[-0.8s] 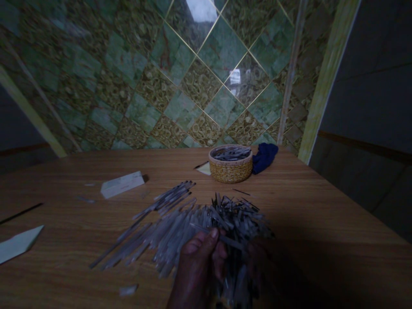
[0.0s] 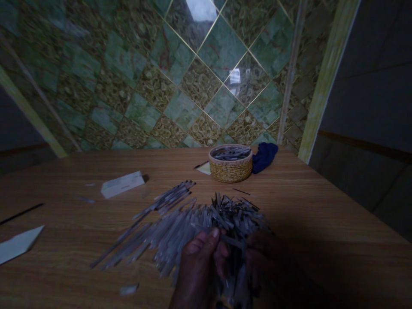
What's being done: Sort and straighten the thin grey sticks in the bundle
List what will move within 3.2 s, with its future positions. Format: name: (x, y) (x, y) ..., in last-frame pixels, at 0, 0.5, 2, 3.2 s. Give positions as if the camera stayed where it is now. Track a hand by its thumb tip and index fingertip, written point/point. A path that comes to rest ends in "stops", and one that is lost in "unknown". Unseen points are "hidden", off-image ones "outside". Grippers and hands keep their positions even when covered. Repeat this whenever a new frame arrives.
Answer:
thin translucent grey pen-like stick: (222, 238) (223, 237) (212, 232) (189, 213)
left hand: (220, 229)/(224, 236) (221, 229)/(226, 239) (203, 222)/(209, 238) (199, 215)/(195, 228)
right hand: (245, 252)/(247, 257) (246, 252)/(248, 255) (249, 253)/(246, 260) (239, 275)/(235, 277)

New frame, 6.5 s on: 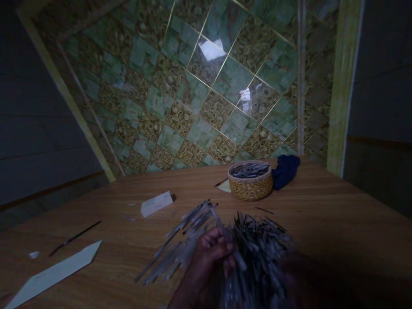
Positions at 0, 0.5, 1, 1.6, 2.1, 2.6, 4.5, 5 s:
thin translucent grey pen-like stick: (228, 238) (246, 240) (239, 244) (194, 230) (207, 246) (236, 256) hidden (230, 252)
left hand: (233, 244)/(231, 244) (251, 242)/(257, 245) (242, 243)/(246, 246) (193, 216)/(193, 218) (209, 229)/(211, 232) (237, 241)/(241, 241) unknown

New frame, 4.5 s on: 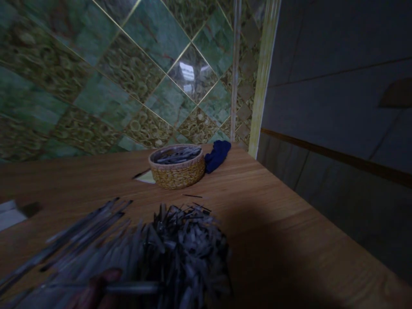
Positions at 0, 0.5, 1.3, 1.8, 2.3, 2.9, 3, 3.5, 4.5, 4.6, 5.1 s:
thin translucent grey pen-like stick: hidden (101, 307) (119, 301) (120, 298) (119, 299) (123, 294) (116, 295) (115, 298) hidden hidden hidden

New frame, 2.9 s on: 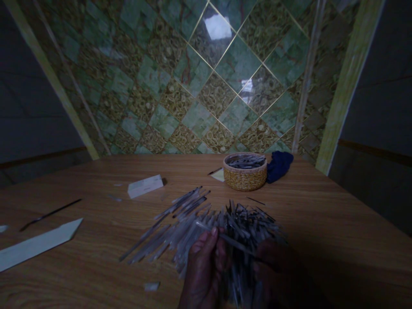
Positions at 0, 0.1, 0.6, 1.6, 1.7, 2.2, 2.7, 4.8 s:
left hand: (219, 228)/(222, 232) (215, 226)/(219, 230) (223, 230)/(225, 237) (210, 219)/(207, 226) (210, 219)/(205, 220) (205, 225)/(201, 220) (204, 223)/(202, 224) (204, 224)/(202, 224)
right hand: (256, 266)/(256, 267) (256, 268)/(256, 273) (257, 261)/(254, 256) (283, 276)/(275, 266) (277, 273)/(272, 271) (288, 279)/(286, 266) (279, 274)/(281, 274) outside

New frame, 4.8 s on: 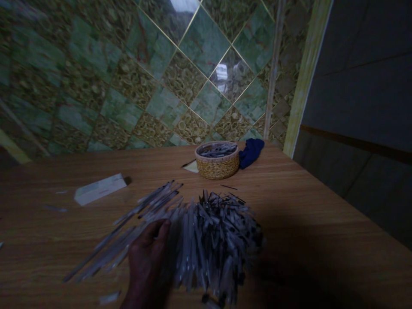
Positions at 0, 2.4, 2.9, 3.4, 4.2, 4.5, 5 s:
left hand: (169, 224)/(169, 224) (147, 209)/(142, 209) stops

